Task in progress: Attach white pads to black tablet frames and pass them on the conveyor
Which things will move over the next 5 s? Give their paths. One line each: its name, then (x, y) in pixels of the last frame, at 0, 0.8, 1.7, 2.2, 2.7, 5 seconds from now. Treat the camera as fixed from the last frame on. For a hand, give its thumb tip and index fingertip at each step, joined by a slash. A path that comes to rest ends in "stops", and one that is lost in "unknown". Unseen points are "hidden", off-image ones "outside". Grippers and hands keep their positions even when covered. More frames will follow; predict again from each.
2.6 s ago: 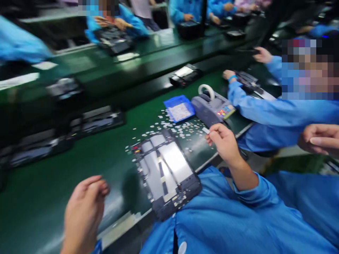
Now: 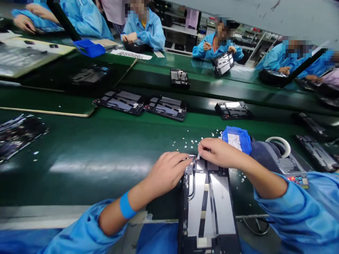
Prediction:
black tablet frame: (233, 109) (233, 109) (233, 109) (233, 109) (233, 109) (164, 153)
left hand: (184, 167)/(192, 161) (184, 169)/(195, 162) (184, 168)/(195, 162) (186, 169)/(194, 163) (185, 169)/(194, 162) (198, 164)/(190, 155)
right hand: (202, 152)/(203, 156) (197, 155)/(199, 159) (198, 156)/(199, 161) (198, 156)/(199, 159) (195, 155)/(197, 155) (268, 217)/(240, 171)

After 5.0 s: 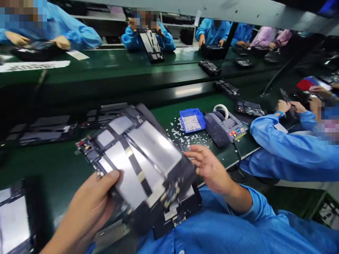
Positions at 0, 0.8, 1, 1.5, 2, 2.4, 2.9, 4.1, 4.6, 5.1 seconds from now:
black tablet frame: (138, 164) (167, 192) stops
left hand: (132, 165)/(134, 158) (140, 161)/(144, 158) (137, 163)/(144, 162) (141, 168)/(144, 165) (141, 169)/(145, 173) (141, 166)/(141, 166) (141, 169)/(138, 170) (143, 168)/(139, 170) (132, 171)/(134, 169) (135, 169)/(141, 159)
right hand: (193, 177)/(183, 150) (180, 169)/(177, 164) (158, 159)/(152, 160) (146, 161)/(144, 162) (148, 162)/(146, 165) (190, 127)/(193, 130) (148, 164)/(150, 168) (151, 162)/(150, 168) (185, 134)/(184, 137) (150, 153)/(155, 159)

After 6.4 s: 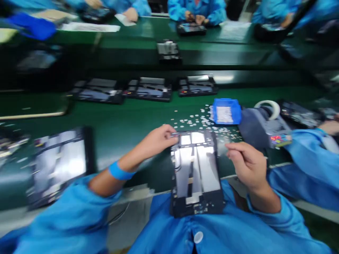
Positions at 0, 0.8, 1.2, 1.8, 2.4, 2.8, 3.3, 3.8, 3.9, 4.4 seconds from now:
small piece of tape: hidden (270, 145) (223, 147) (179, 148) (170, 139) (173, 138) (177, 138) hidden hidden hidden
left hand: (177, 140)/(174, 138) (172, 126)/(168, 132) unknown
right hand: (227, 150)/(221, 146) (274, 144)/(275, 149) (229, 150)/(227, 151) (190, 146)/(186, 146) (187, 138)/(180, 136) stops

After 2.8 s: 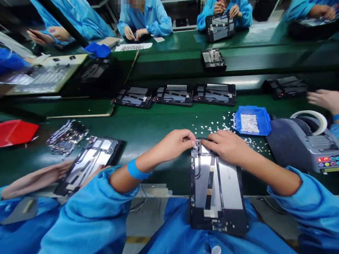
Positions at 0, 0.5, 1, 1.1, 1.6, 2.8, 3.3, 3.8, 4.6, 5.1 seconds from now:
black tablet frame: (217, 187) (217, 187) (217, 187) (217, 187) (217, 187) (139, 145) (109, 151) stops
black tablet frame: (215, 94) (215, 94) (215, 94) (215, 94) (215, 94) (215, 96) (231, 77) (215, 193) (219, 182) (218, 183)
left hand: (195, 143)/(195, 145) (197, 141)/(200, 144) (197, 140)/(198, 143) (197, 141)/(198, 143) (199, 143)/(200, 138) (134, 143)/(131, 140) (138, 136)/(135, 129) (198, 169)/(197, 163) (193, 141)/(196, 141) (195, 147)/(196, 141)
right hand: (210, 146)/(203, 142) (211, 144)/(203, 142) (212, 145)/(204, 142) (212, 145)/(204, 142) (212, 145)/(205, 143) (227, 87)/(229, 92) (247, 84)/(243, 83) (257, 238)/(252, 237) (222, 149)/(222, 154) (201, 142)/(200, 143)

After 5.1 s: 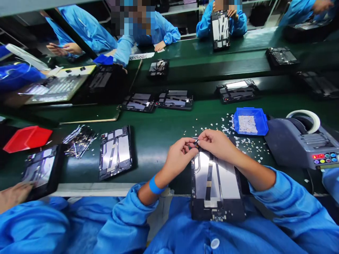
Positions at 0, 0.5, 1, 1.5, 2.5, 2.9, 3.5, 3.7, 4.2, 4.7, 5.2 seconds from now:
black tablet frame: (217, 180) (216, 179) (216, 178) (216, 178) (215, 177) (216, 178) (216, 178) (217, 179) (209, 176) (207, 175) (216, 180)
small piece of tape: hidden hidden hidden hidden hidden hidden hidden hidden hidden (316, 166) (231, 151)
left hand: (194, 147)/(196, 141) (194, 148)/(197, 149) (194, 146)/(195, 147) (194, 148)/(193, 149) (187, 143)/(188, 145) (189, 146)/(195, 141) (190, 146)/(196, 143) (187, 144)/(196, 142) (199, 138)/(195, 140) (201, 135)/(196, 137) (218, 159)/(216, 149)
right hand: (200, 142)/(199, 143) (201, 145)/(200, 147) (243, 125)/(243, 127) (199, 145)/(199, 149) (237, 129)/(234, 132) (201, 138)/(204, 144) (204, 144)/(200, 144) (205, 149)/(197, 145) (291, 175)/(288, 175) (322, 163)/(323, 171) (234, 154)/(233, 157)

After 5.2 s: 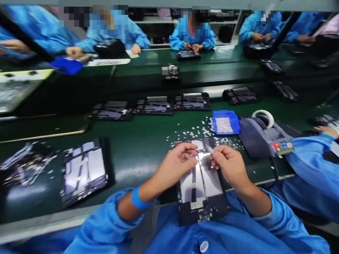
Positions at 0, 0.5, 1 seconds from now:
small piece of tape: (210, 150) (168, 154) hidden
left hand: (198, 159)/(196, 150) (169, 151)/(167, 153) (177, 152)/(177, 155)
right hand: (213, 153)/(212, 156) (192, 145)/(186, 145) (190, 146)/(183, 143)

